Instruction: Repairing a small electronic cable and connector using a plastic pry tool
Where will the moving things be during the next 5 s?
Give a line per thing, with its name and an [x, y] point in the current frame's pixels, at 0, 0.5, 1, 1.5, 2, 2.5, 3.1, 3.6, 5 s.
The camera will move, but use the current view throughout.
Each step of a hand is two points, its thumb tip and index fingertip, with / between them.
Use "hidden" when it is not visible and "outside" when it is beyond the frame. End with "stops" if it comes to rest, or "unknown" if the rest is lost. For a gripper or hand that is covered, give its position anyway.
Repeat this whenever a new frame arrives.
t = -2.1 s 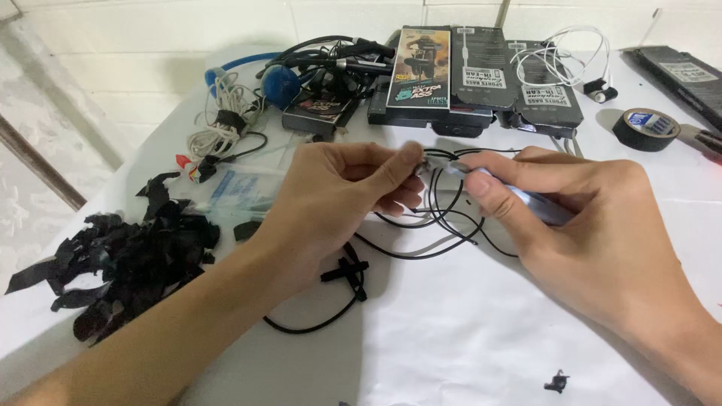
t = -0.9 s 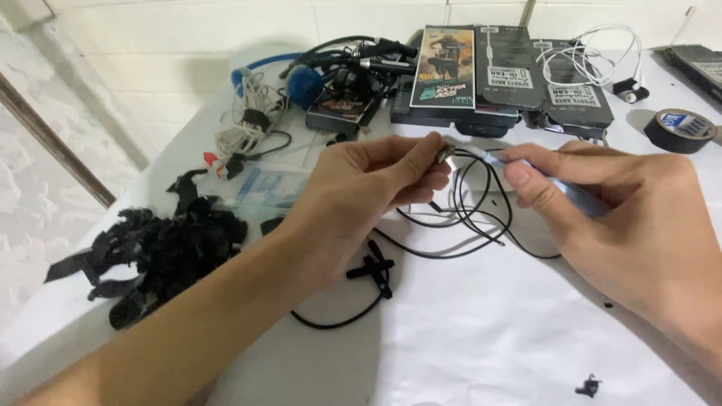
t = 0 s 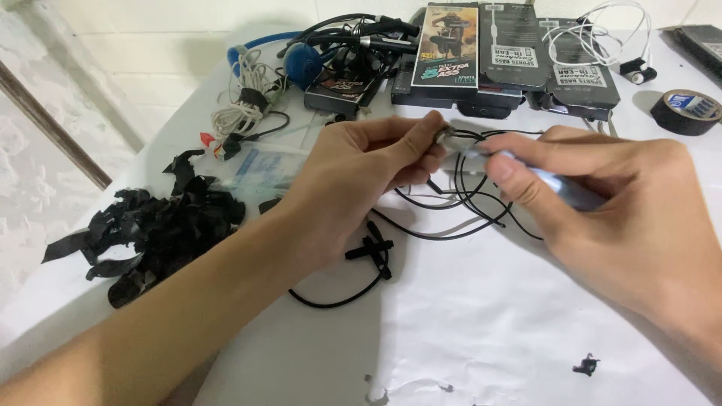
light blue pry tool: [539, 177] [552, 171] [564, 161] [556, 161] [540, 166] [545, 176] [558, 167] [565, 161] [543, 156]
left hand: [439, 121]/[450, 135] [441, 121]/[452, 131] [440, 120]/[454, 133] [434, 114]/[451, 126] [435, 118]/[453, 125] [440, 116]/[457, 119] [440, 119]/[457, 125] stops
right hand: [494, 162]/[483, 150] [502, 154]/[496, 134] [526, 137]/[515, 127] [515, 145]/[509, 144] [501, 160]/[496, 142] [496, 156]/[490, 144] [510, 149]/[500, 129] [516, 136]/[504, 147] [495, 149]/[488, 133]

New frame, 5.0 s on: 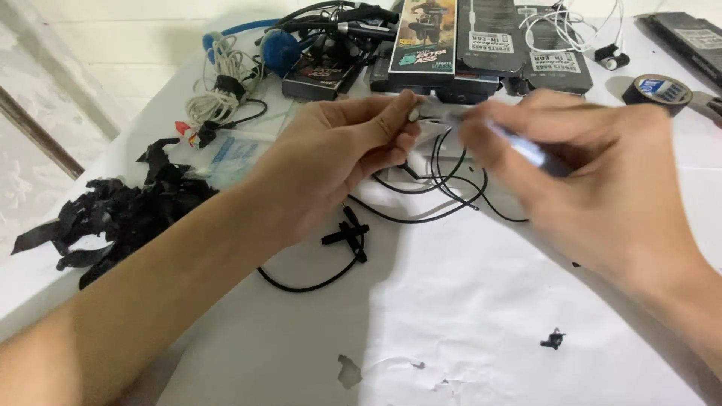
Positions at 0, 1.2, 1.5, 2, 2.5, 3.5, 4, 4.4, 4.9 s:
light blue pry tool: [513, 140] [515, 156] [511, 156] [460, 151] [508, 149] [516, 135] [500, 130] [527, 121] [473, 156]
left hand: [407, 102]/[427, 109] [424, 123]/[428, 106] [423, 124]/[442, 102] [429, 134]/[442, 98] [419, 122]/[426, 128] [409, 110]/[416, 106] [410, 112]/[421, 92] [419, 113]/[424, 123] [427, 136]/[425, 111]
right hand: [467, 133]/[461, 118] [478, 152]/[461, 131] [464, 151]/[449, 139] [473, 139]/[480, 217] [470, 163]/[479, 87] [475, 134]/[497, 145] [519, 77]/[546, 216] [476, 129]/[495, 112] [478, 141]/[484, 161]

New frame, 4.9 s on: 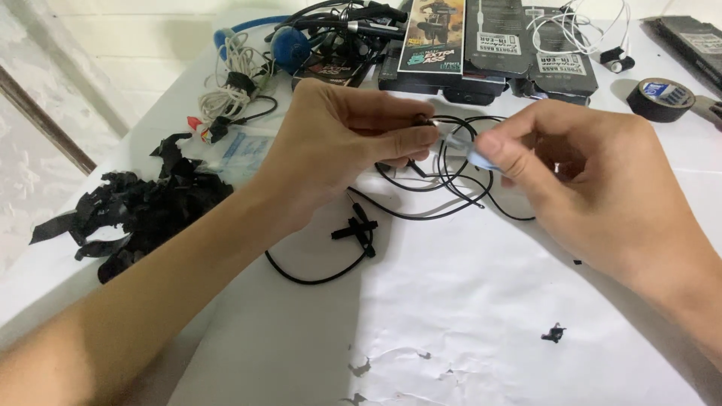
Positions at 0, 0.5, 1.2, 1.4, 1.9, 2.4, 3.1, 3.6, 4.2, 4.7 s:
light blue pry tool: [481, 158] [504, 107] [512, 165] [499, 184] [522, 158] [579, 127] [654, 100] [634, 97] [494, 164] [490, 167]
black earphone cable with connector: [438, 174] [439, 172] [439, 188] [442, 184] [446, 173] [441, 177] [456, 158] [451, 158] [454, 143] [444, 149]
left hand: [437, 139]/[435, 113] [438, 142]/[439, 117] [443, 136]/[443, 120] [429, 124]/[432, 107] [439, 146]/[453, 125] [418, 124]/[421, 107] [422, 162]/[432, 140] [424, 149]/[413, 153] [426, 125]/[445, 117] [408, 119]/[423, 106]
right hand: [486, 144]/[492, 163] [500, 126]/[489, 125] [471, 160]/[456, 141] [470, 302]/[454, 193] [484, 176]/[458, 136] [540, 128]/[549, 119] [615, 94]/[625, 110] [592, 95]/[595, 97] [474, 178]/[456, 153] [473, 173]/[463, 145]

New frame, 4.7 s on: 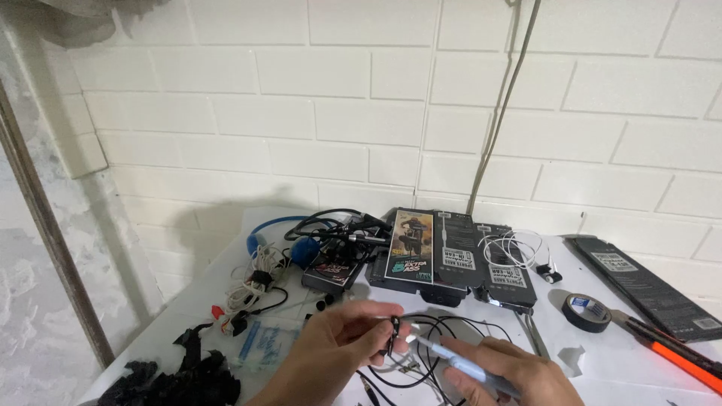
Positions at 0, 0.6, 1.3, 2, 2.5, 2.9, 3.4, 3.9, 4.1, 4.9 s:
light blue pry tool: [463, 364] [458, 379] [478, 380] [477, 384] [481, 382] [478, 382] [475, 372] [487, 377] [493, 369] [488, 375]
black earphone cable with connector: [420, 355] [422, 361] [423, 378] [422, 391] [422, 385] [419, 385] [431, 385] [429, 389] [425, 385] [428, 395]
left hand: [390, 328]/[402, 314] [403, 352]/[417, 338] [401, 357]/[418, 339] [417, 362]/[425, 348] [416, 362]/[424, 348] [413, 361]/[421, 349] [418, 353]/[427, 345] [419, 356]/[428, 348] [409, 342]/[418, 339] [416, 352]/[426, 348]
right hand: [448, 371]/[439, 339] [450, 388]/[432, 349] [456, 387]/[439, 362] [453, 381]/[440, 372] [456, 377]/[451, 363] [453, 378]/[449, 368] [456, 371]/[449, 352] [461, 370]/[451, 369] [467, 360]/[462, 338] [462, 365]/[459, 340]

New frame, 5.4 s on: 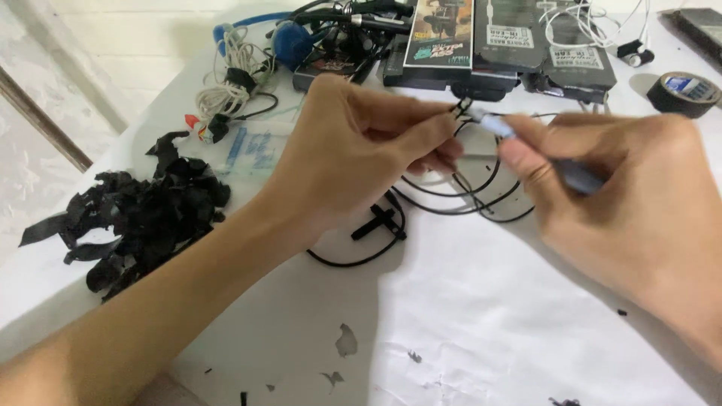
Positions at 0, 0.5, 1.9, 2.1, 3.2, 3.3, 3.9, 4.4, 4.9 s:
light blue pry tool: [541, 155] [575, 66] [638, 29] [600, 90] [518, 155] [515, 160] [527, 150] [531, 156] [523, 153]
black earphone cable with connector: [460, 177] [438, 155] [446, 156] [442, 151] [445, 169] [443, 169] [438, 163] [436, 171] [432, 173]
left hand: [451, 132]/[461, 125] [377, 54]/[383, 49] [410, 154]/[408, 139] [413, 97]/[417, 81] [424, 131]/[439, 114] [426, 128]/[437, 111] [429, 124]/[443, 107] [448, 134]/[449, 111] [443, 129]/[446, 111]
right hand: [503, 150]/[503, 130] [599, 77]/[576, 138] [634, 48]/[601, 85] [569, 84]/[554, 94] [490, 163]/[474, 127] [490, 165]/[474, 128] [490, 162]/[471, 136] [493, 155]/[479, 123] [496, 153]/[483, 126]

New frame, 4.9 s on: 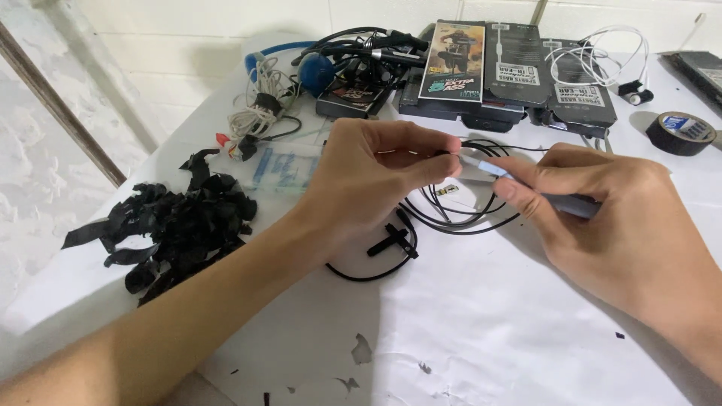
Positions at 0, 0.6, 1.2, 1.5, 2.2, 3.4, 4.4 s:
light blue pry tool: [530, 188] [527, 197] [569, 170] [569, 159] [484, 202] [480, 203] [484, 198]
black earphone cable with connector: [446, 203] [447, 201] [467, 195] [460, 180] [447, 182] [452, 185] [454, 182]
left hand: [457, 164]/[460, 147] [457, 164]/[457, 143] [461, 174]/[461, 161] [448, 148]/[468, 107] [413, 145]/[413, 150] [441, 160]/[443, 179] [439, 155]/[436, 178]
right hand: [505, 187]/[493, 161] [498, 195]/[483, 169] [538, 165]/[529, 148] [546, 153]/[540, 133] [479, 208]/[453, 185] [494, 220]/[464, 197] [491, 208]/[457, 196]

